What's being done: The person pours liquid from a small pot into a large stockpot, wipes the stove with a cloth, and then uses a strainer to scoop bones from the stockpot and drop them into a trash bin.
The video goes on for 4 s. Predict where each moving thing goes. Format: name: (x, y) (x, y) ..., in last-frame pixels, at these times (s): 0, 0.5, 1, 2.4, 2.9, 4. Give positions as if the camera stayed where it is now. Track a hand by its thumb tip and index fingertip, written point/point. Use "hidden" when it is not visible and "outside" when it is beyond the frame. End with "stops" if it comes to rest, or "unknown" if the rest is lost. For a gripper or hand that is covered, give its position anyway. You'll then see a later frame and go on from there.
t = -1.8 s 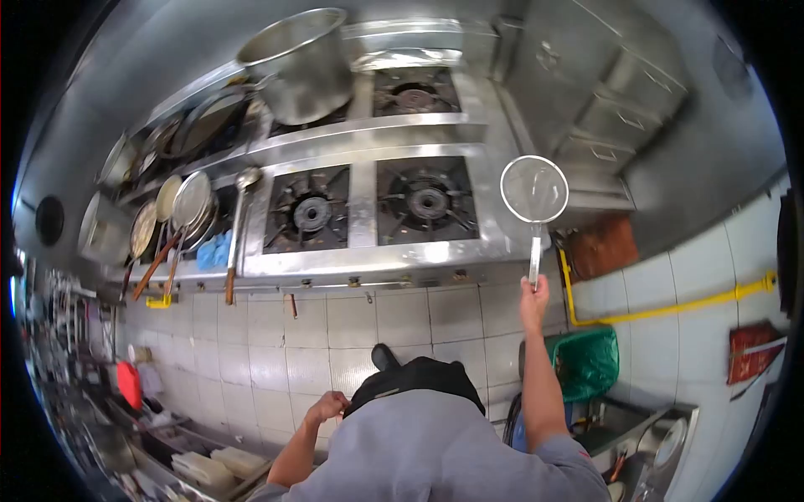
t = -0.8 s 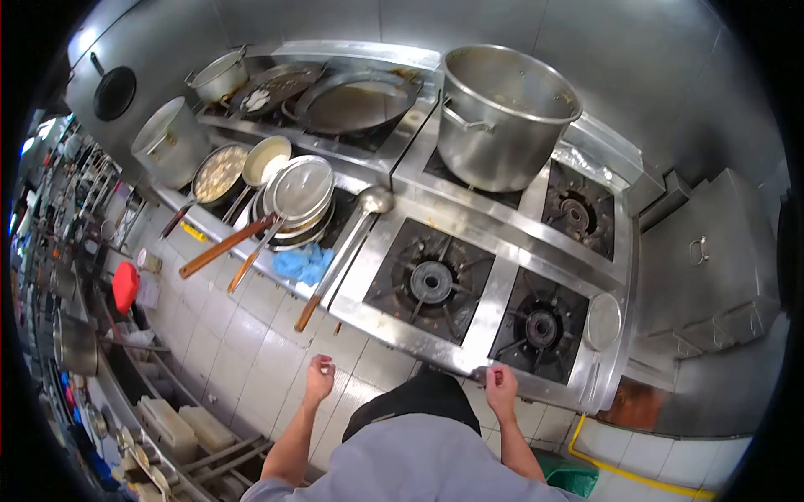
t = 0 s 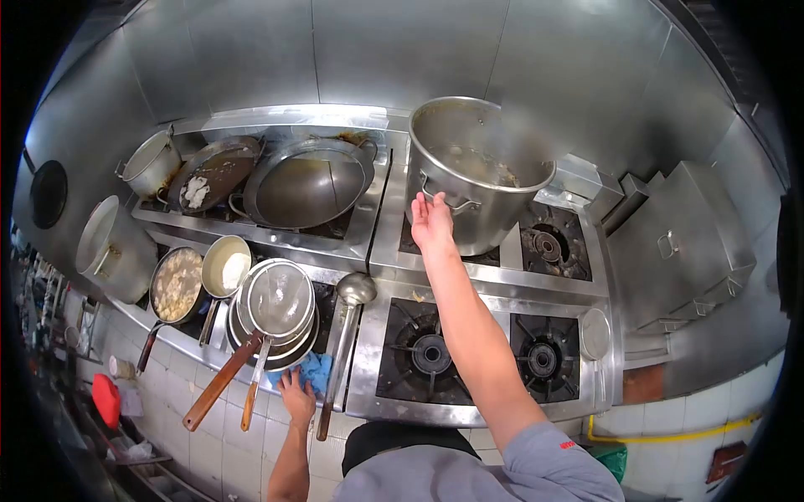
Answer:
blue cloth: (305, 373) (309, 372) (306, 374) (309, 467) outside outside
left hand: (307, 381)/(298, 365) (305, 380)/(296, 363) (295, 385)/(289, 376) (304, 478)/(290, 476) outside outside
right hand: (438, 188)/(429, 188) (443, 192)/(428, 197) (444, 187)/(431, 189) (460, 413)/(457, 414) (461, 413)/(450, 422) (340, 473)/(341, 473)

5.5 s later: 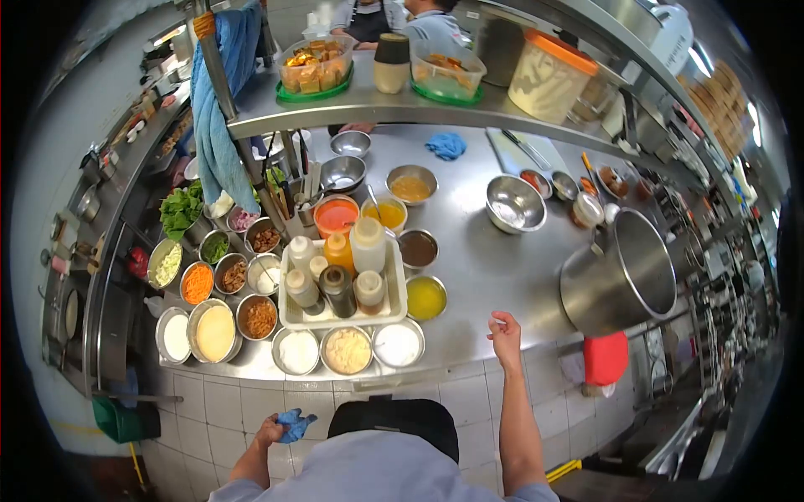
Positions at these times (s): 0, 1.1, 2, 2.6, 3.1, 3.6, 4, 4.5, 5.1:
blue cloth: (295, 424) outside outside outside outside outside outside outside hidden
blue cloth: (445, 146) (445, 146) (486, 248) (133, 431) (106, 465) hidden hidden hidden hidden
left hand: (287, 424)/(282, 416) outside outside outside outside outside outside outside unknown
right hand: (490, 317)/(492, 310) (437, 170)/(435, 166) (505, 178)/(514, 175) (64, 389)/(67, 381) (90, 453)/(92, 448) unknown

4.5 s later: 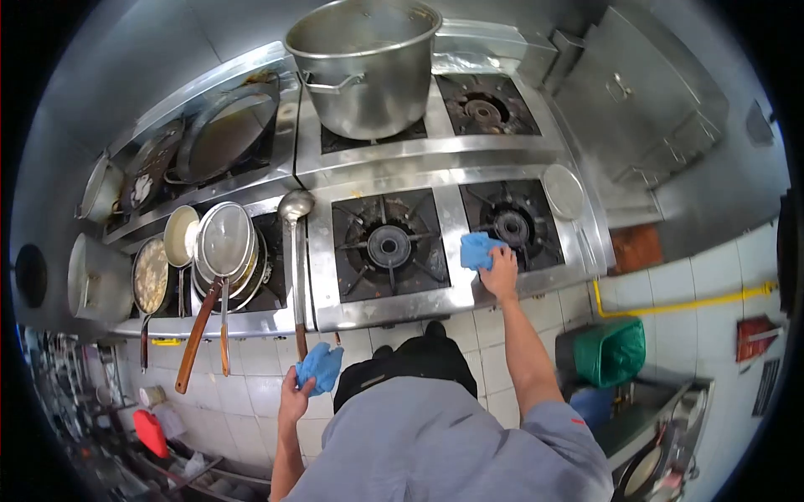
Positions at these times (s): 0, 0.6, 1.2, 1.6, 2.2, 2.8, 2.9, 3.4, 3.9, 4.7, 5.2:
blue cloth: (320, 366) (291, 285) (263, 227) (270, 85) (351, 27) (336, 87) (326, 107) (305, 157) (264, 287) (361, 487) outside
blue cloth: (479, 250) (390, 131) (320, 79) (386, 89) (453, 128) (518, 229) (519, 241) (506, 232) (549, 297) (465, 330) (433, 400)
large steel stockpot: (366, 67) (366, 67) (369, 57) (384, 66) (408, 96) (419, 174) (414, 191) (400, 213) (391, 205) stops
left hand: (314, 377)/(308, 369) (282, 302)/(273, 283) (256, 236)/(251, 222) (265, 85)/(264, 80) (348, 31)/(361, 36) (335, 90)/(346, 89) (326, 111)/(336, 110) (305, 156)/(310, 155) (256, 297)/(249, 281) (360, 490)/(351, 486) outside
right hand: (483, 265)/(494, 249) (413, 144)/(397, 129) (355, 87)/(350, 75) (429, 99)/(423, 89) (486, 138)/(479, 129) (524, 228)/(515, 216) (524, 237)/(515, 224) (504, 232)/(497, 221) (539, 286)/(551, 272) (481, 279)/(466, 274) (439, 358)/(434, 362)

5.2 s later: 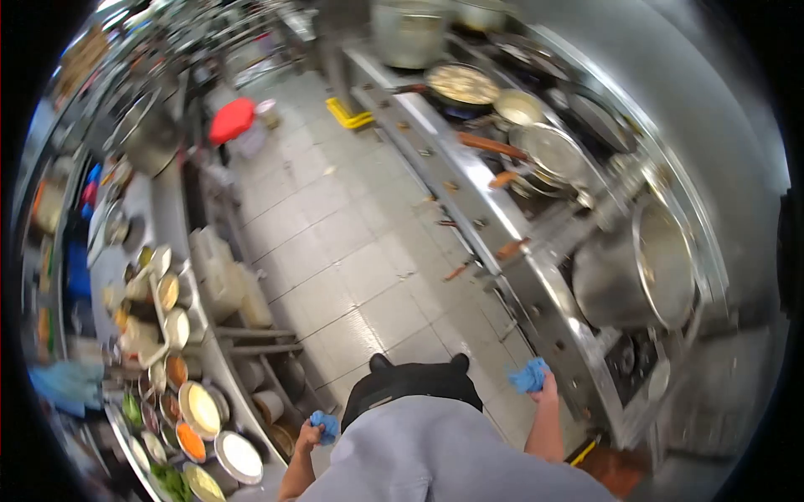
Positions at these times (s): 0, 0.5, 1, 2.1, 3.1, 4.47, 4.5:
blue cloth: (324, 427) (318, 408) (341, 420) (289, 400) (528, 405) (628, 410) (629, 410)
blue cloth: (529, 375) (441, 340) (202, 205) (80, 306) hidden hidden hidden
left hand: (322, 420)/(319, 414) (311, 412)/(305, 410) (331, 418)/(331, 424) (301, 399)/(308, 418) (525, 408)/(533, 406) (578, 378)/(575, 370) (575, 381)/(572, 373)
right hand: (540, 363)/(533, 362) (453, 328)/(447, 331) (225, 207)/(224, 203) (272, 416)/(279, 416) (547, 415)/(558, 415) (624, 417)/(638, 410) (625, 417)/(638, 409)

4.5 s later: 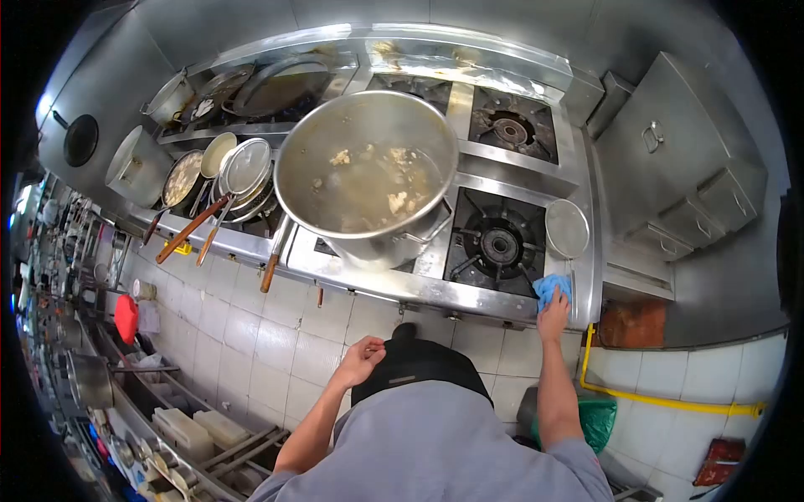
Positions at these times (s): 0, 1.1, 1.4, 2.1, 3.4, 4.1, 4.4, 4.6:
trash bin with green liner: (588, 423) (588, 423) (588, 423) (574, 421) (485, 394) (387, 345) stops
left hand: (385, 349)/(383, 341) (427, 395)/(433, 384) (410, 421)/(413, 410) (408, 463)/(401, 455) (298, 427)/(297, 429) (295, 455)/(296, 457) (320, 459)/(321, 461) (319, 451)/(321, 452)
right hand: (548, 305)/(558, 285) (491, 463)/(492, 462) (518, 448)/(518, 446) (552, 430)/(549, 429) (446, 380)/(443, 379) (421, 444)/(422, 446) (487, 451)/(485, 448) (483, 455)/(480, 453)

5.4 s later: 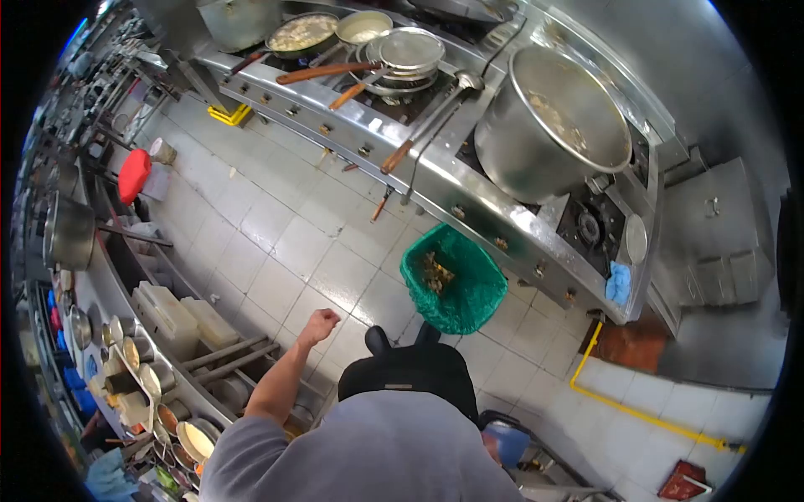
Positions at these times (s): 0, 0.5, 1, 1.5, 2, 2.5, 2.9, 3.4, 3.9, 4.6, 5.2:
small strainer with orange handle: (406, 53) (406, 53) (406, 53) (407, 52) (467, 69) (408, 50) stops
large wooden-handled skimmer: (374, 65) (374, 65) (374, 65) (374, 65) (377, 41) (347, 3) (429, 70) (454, 469) (684, 238) (568, 115) (564, 104)
left hand: (336, 318)/(335, 321) (312, 391)/(312, 393) (281, 344)/(284, 346) (258, 107)/(270, 114) (306, 59)/(319, 61) (262, 44)/(276, 38) (271, 138)/(292, 124) (340, 367)/(338, 366) (447, 316)/(442, 314) (443, 281)/(436, 281) (458, 324)/(453, 322)
right hand: (487, 429)/(483, 431) (509, 296)/(510, 305) (353, 146)/(357, 144) (365, 81)/(363, 88) (403, 107)/(400, 115) (357, 78)/(361, 87) (317, 203)/(332, 199) (372, 402)/(383, 408) (551, 338)/(600, 329) (591, 165)/(595, 143) (571, 128)/(568, 127)

